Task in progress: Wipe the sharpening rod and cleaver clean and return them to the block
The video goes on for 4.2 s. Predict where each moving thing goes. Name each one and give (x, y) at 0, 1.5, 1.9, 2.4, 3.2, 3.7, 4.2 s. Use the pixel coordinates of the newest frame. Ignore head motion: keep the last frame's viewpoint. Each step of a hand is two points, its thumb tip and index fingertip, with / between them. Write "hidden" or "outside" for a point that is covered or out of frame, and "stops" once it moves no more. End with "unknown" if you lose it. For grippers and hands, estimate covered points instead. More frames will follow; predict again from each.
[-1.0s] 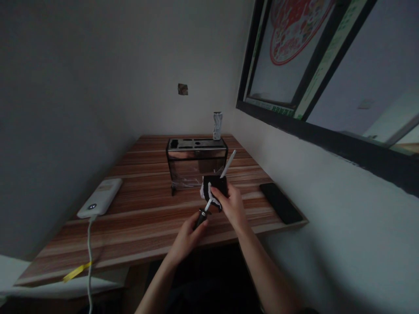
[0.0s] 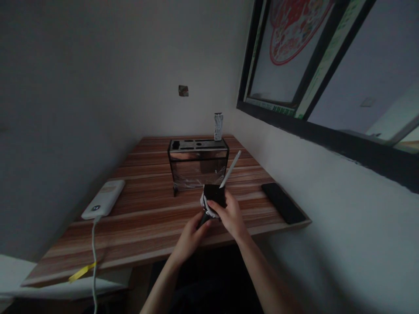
steel sharpening rod with black handle: (222, 186) (223, 204) (222, 181) (224, 190) (217, 206) (224, 202) (224, 203)
black cloth with white trim: (213, 197) (245, 171) (214, 194) (214, 201) (224, 192) (240, 178) (251, 168)
right hand: (209, 201)/(212, 190) (246, 167)/(241, 169) (211, 195)/(212, 191) (210, 205)/(213, 195) (220, 194)/(221, 188) (238, 176)/(237, 174) (251, 164)/(247, 164)

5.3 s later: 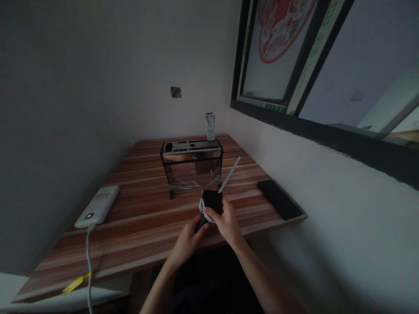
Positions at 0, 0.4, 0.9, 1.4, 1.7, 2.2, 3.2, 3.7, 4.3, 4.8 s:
steel sharpening rod with black handle: (220, 191) (225, 185) (220, 202) (222, 202) (221, 203) (209, 207) (218, 184) (218, 199) (220, 202) (211, 200)
black cloth with white trim: (211, 203) (217, 197) (234, 179) (247, 166) (245, 167) (213, 194) (212, 196) (231, 176) (244, 164) (215, 187)
left hand: (208, 224)/(211, 216) (210, 223)/(211, 220) (211, 225)/(214, 219) (211, 228)/(215, 222) (211, 228)/(214, 224) (207, 223)/(209, 219) (207, 221)/(209, 220) (209, 224)/(212, 221) (211, 226)/(213, 221) (207, 222)/(209, 221)
right hand: (206, 208)/(209, 196) (211, 199)/(214, 191) (230, 178)/(231, 174) (248, 162)/(245, 162) (246, 163)/(243, 165) (210, 194)/(211, 191) (207, 198)/(209, 191) (228, 176)/(228, 172) (244, 161)/(241, 161) (212, 188)/(213, 186)

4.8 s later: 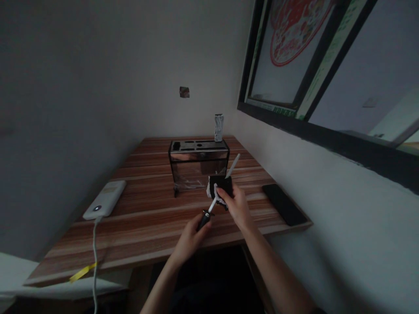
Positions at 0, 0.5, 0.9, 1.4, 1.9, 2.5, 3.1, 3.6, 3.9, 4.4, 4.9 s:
steel sharpening rod with black handle: (215, 201) (219, 189) (217, 197) (216, 196) (219, 198) (224, 192) (226, 196) (226, 192) (215, 211) (225, 206) (222, 207)
black cloth with white trim: (221, 188) (211, 202) (219, 203) (219, 212) (216, 202) (216, 200) (217, 206) (219, 203) (227, 195) (253, 171) (251, 170)
left hand: (211, 223)/(212, 221) (211, 222)/(213, 216) (211, 224)/(212, 223) (211, 222)/(209, 225) (211, 224)/(212, 232) (209, 221)/(207, 228) (212, 225)/(213, 225) (213, 225)/(215, 222) (212, 227)/(211, 220) (212, 230)/(213, 221) (213, 230)/(213, 225)
right hand: (218, 188)/(218, 187) (206, 207)/(209, 196) (222, 203)/(221, 196) (225, 208)/(221, 200) (225, 204)/(220, 198) (219, 206)/(217, 197) (211, 213)/(214, 201) (214, 206)/(216, 196) (221, 197)/(223, 190) (250, 170)/(250, 167) (252, 166)/(249, 170)

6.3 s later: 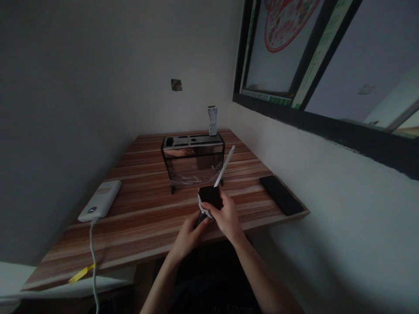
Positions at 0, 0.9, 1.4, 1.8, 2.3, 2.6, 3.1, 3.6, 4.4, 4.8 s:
steel sharpening rod with black handle: (216, 184) (220, 200) (221, 201) (215, 199) (219, 186) (220, 186) (218, 185) (216, 197) (221, 199) (210, 199)
black cloth with white trim: (210, 198) (242, 167) (247, 166) (224, 183) (213, 200) (213, 200) (212, 199) (231, 176) (248, 162) (220, 183)
left hand: (209, 219)/(211, 218) (212, 223)/(213, 223) (212, 224)/(213, 227) (210, 222)/(211, 220) (210, 220)/(212, 217) (209, 221)/(212, 217) (210, 220)/(211, 222) (211, 221)/(207, 228) (212, 223)/(211, 228) (208, 219)/(206, 226)
right hand: (202, 203)/(206, 192) (240, 164)/(240, 162) (246, 162)/(244, 163) (220, 182)/(220, 179) (204, 207)/(208, 194) (205, 206)/(210, 193) (204, 202)/(210, 192) (223, 177)/(226, 172) (248, 157)/(245, 155) (215, 183)/(216, 177)

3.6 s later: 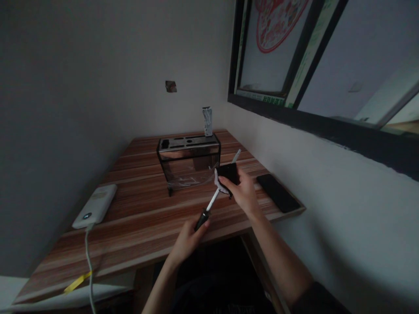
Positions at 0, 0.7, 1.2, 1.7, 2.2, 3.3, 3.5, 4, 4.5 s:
steel sharpening rod with black handle: (214, 197) (218, 200) (208, 199) (210, 184) (215, 185) (222, 201) (221, 201) (213, 199) (215, 186)
black cloth with white trim: (227, 176) (244, 161) (217, 184) (206, 198) (210, 198) (250, 164) (249, 164) (223, 183) (210, 200)
left hand: (209, 221)/(206, 229) (211, 224)/(210, 229) (206, 220)/(205, 227) (205, 218)/(207, 222) (207, 219)/(210, 218) (211, 225)/(213, 227) (211, 226)/(213, 225) (209, 222)/(208, 229) (207, 220)/(210, 219)
right hand: (220, 177)/(223, 172) (244, 157)/(240, 155) (212, 184)/(213, 178) (199, 208)/(201, 190) (203, 203)/(206, 192) (249, 161)/(247, 159) (249, 160)/(246, 158) (218, 184)/(218, 180) (202, 207)/(206, 193)

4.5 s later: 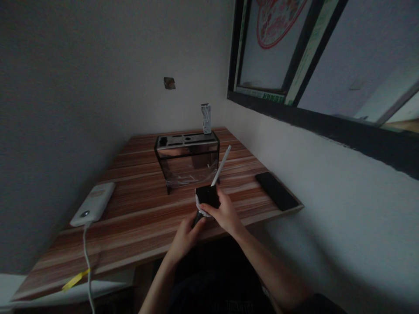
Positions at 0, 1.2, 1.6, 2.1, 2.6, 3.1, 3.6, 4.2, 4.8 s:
steel sharpening rod with black handle: (213, 184) (217, 197) (218, 199) (213, 181) (214, 184) (218, 176) (216, 196) (218, 198) (214, 184)
black cloth with white trim: (208, 198) (237, 167) (242, 164) (207, 196) (208, 198) (212, 190) (234, 167) (243, 164) (208, 199)
left hand: (205, 218)/(208, 217) (208, 221)/(211, 218) (208, 222)/(210, 224) (205, 217)/(207, 219) (206, 217)/(208, 216) (206, 217)/(207, 217) (208, 221)/(210, 221) (210, 222)/(210, 226) (205, 218)/(207, 219)
right hand: (200, 206)/(204, 191) (234, 165)/(234, 161) (241, 161)/(241, 158) (201, 199)/(204, 189) (200, 204)/(204, 192) (205, 192)/(208, 184) (230, 166)/(231, 162) (240, 162)/(241, 158) (201, 204)/(205, 190)

